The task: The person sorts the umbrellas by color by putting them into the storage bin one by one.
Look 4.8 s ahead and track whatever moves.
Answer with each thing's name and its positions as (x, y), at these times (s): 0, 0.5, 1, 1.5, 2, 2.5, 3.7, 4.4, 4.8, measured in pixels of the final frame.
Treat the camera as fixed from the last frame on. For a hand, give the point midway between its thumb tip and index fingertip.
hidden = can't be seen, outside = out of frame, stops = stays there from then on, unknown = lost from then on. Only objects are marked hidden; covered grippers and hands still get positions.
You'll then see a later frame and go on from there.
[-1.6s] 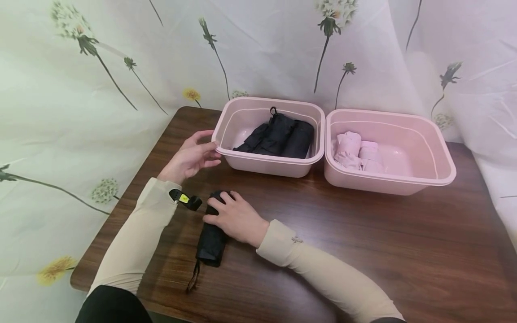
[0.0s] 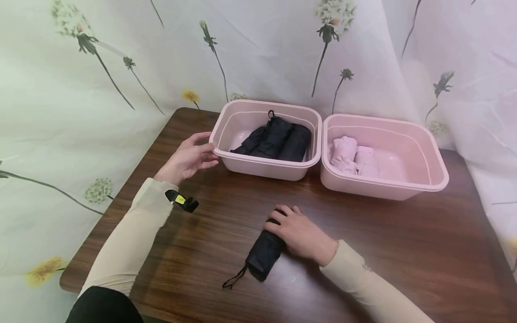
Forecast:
black folded umbrella in sleeve: (269, 245) (271, 247) (273, 249) (274, 242) (282, 230) (289, 216) (317, 152) (314, 128) (297, 121)
right hand: (264, 231) (266, 233) (270, 234) (273, 228) (279, 220) (283, 209) (307, 159) (301, 133) (287, 125)

